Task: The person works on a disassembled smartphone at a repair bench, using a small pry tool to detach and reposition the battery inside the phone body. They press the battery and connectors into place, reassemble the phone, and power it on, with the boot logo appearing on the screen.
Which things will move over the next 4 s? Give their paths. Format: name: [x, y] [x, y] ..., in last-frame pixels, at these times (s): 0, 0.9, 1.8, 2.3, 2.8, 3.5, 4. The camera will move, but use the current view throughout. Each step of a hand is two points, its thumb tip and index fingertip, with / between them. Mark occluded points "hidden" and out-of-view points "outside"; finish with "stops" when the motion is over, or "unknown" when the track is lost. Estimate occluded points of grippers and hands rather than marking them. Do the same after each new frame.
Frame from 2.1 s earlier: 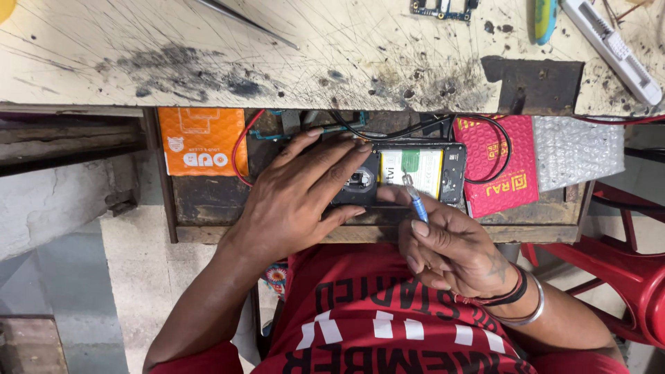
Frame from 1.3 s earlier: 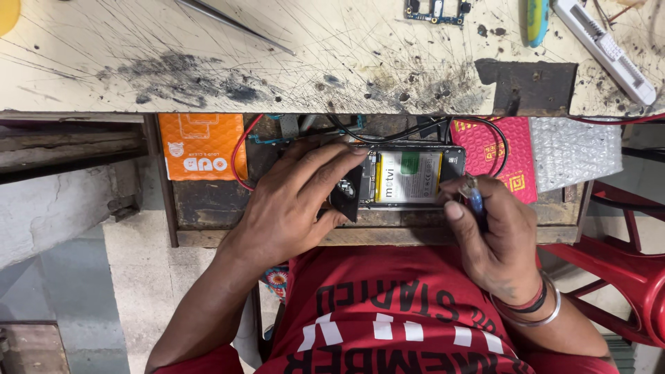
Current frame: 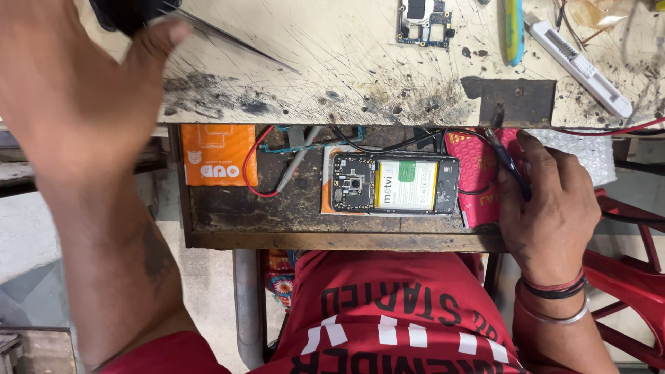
smartphone with exposed battery: [395, 184] [393, 182] [410, 162] [382, 154] [396, 169] [400, 176] [399, 176]
small black motherboard cover with oval opening: [149, 12] hidden outside stops
left hand: [170, 60]/outside [201, 100]/[144, 41] [365, 210]/[350, 158] [386, 161]/[411, 144] [398, 175]/[414, 160] [391, 175]/[422, 174] [382, 167]/[418, 172]
right hand: [507, 173]/[523, 141] [427, 220]/[432, 146] [436, 197]/[437, 176] [435, 172]/[447, 154] [432, 172]/[433, 154] [430, 167]/[440, 157] [431, 168]/[438, 158]

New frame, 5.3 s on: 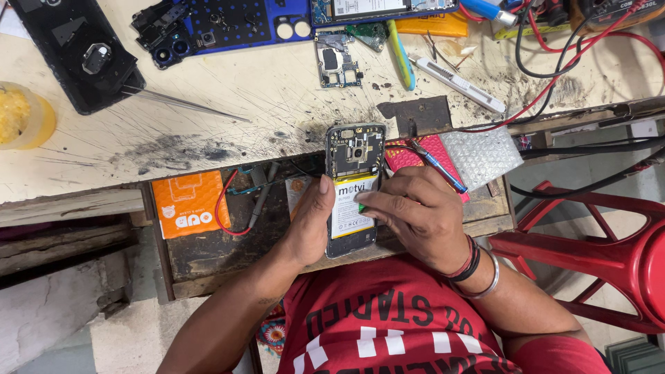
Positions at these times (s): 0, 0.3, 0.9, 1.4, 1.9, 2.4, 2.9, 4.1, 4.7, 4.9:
smartphone with exposed battery: [353, 190] [357, 193] [359, 191] [349, 183] [346, 194] [342, 199] [334, 195] [339, 201] [344, 200] [344, 200]
left hand: [323, 180]/[370, 176] [328, 183]/[373, 179] [325, 182]/[372, 180] [335, 219]/[371, 189] [359, 247]/[344, 148] [359, 251]/[338, 156] [351, 242]/[324, 152] [349, 248]/[334, 145] [352, 249]/[342, 146] [350, 247]/[343, 144]
right hand: [369, 216]/[365, 199] [374, 214]/[368, 204] [368, 207]/[371, 194] [354, 223]/[365, 208] [359, 234]/[373, 223] [357, 238]/[370, 230] [353, 241]/[371, 222] [380, 219]/[382, 191] [380, 207]/[382, 186] [380, 206]/[382, 187]

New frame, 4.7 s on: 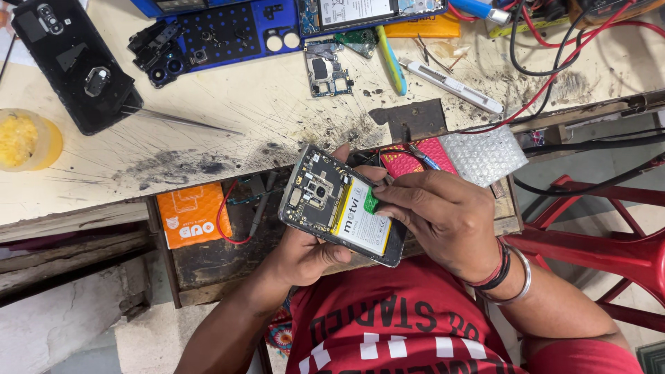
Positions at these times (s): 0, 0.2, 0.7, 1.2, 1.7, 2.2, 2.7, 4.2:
smartphone with exposed battery: [344, 206] [344, 205] [339, 201] [348, 204] [352, 203] [358, 207] [358, 207] [348, 202]
left hand: [351, 256]/[342, 151] [348, 254]/[342, 150] [345, 248]/[341, 148] [351, 250]/[346, 148] [360, 248]/[355, 171] [362, 249]/[355, 172] [360, 250]/[358, 173] [363, 247]/[346, 155]
right hand: [381, 212]/[382, 190] [381, 210]/[381, 192] [392, 210]/[379, 190] [380, 214]/[381, 187] [367, 192]/[371, 170] [379, 176]/[378, 166] [379, 184]/[375, 172] [377, 222]/[357, 175]

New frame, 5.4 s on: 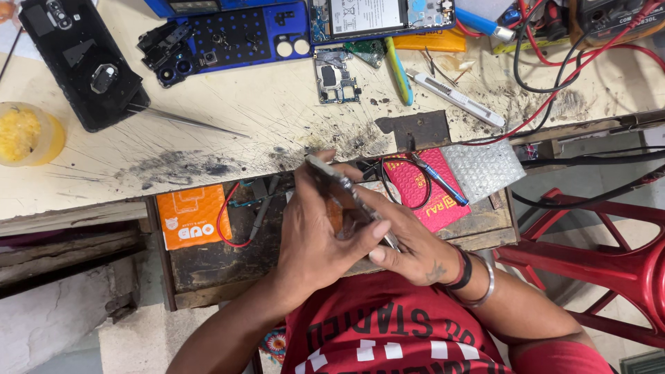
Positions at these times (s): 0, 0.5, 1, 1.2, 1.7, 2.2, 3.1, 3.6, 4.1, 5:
smartphone with exposed battery: [351, 202] [351, 205] [347, 210] [347, 208] [344, 208] [344, 206] [344, 206] [346, 207] [369, 198] [368, 188]
left hand: [386, 226]/[327, 154] [397, 208]/[344, 168] [389, 214]/[333, 171] [390, 213]/[332, 170] [390, 214]/[332, 169] [386, 214]/[329, 170] [387, 212]/[329, 168] [391, 213]/[334, 167] [368, 197]/[355, 161] [378, 200]/[378, 209]
right hand: [371, 253]/[351, 189] [379, 252]/[359, 241] [373, 258]/[342, 202] [371, 255]/[344, 200] [366, 255]/[359, 241] [367, 259]/[339, 199] [367, 257]/[339, 197] [372, 257]/[343, 207] [394, 214]/[364, 212] [381, 223]/[368, 208]

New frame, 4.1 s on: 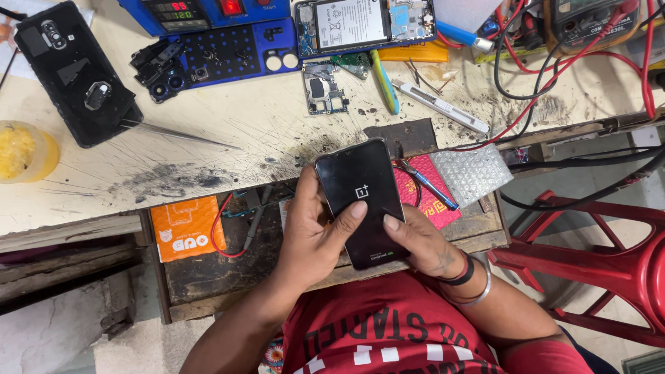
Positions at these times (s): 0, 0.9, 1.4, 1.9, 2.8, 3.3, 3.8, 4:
smartphone with exposed battery: [363, 205] [361, 195] [355, 195] [361, 205] [352, 208] [356, 198] [350, 191] [349, 191]
left hand: [361, 204]/[347, 168] [370, 207]/[371, 216] [363, 209]/[363, 219] [357, 217]/[368, 223] [352, 216]/[363, 218] [357, 204]/[367, 206] [353, 192]/[362, 193] [353, 193]/[363, 196]
right hand: [387, 220]/[358, 219] [375, 229]/[362, 215] [364, 230]/[352, 223] [370, 241]/[357, 234] [353, 247]/[343, 241] [353, 234]/[347, 224] [347, 225]/[337, 211] [348, 225]/[337, 213]

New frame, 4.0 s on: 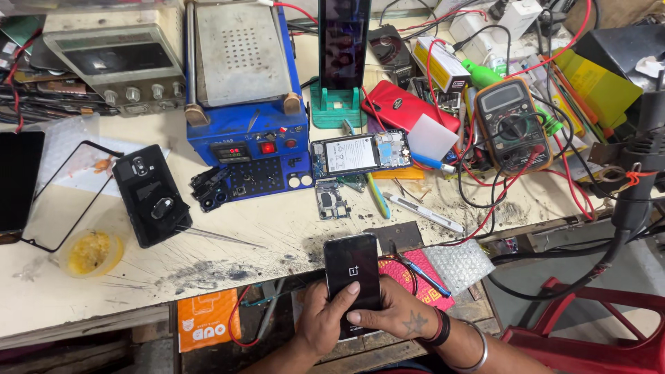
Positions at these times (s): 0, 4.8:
smartphone with exposed battery: [352, 284] [367, 280]
left hand: [356, 286]/[366, 288] [368, 280]/[379, 287]
right hand: [352, 319]/[341, 306] [380, 91]/[403, 54]

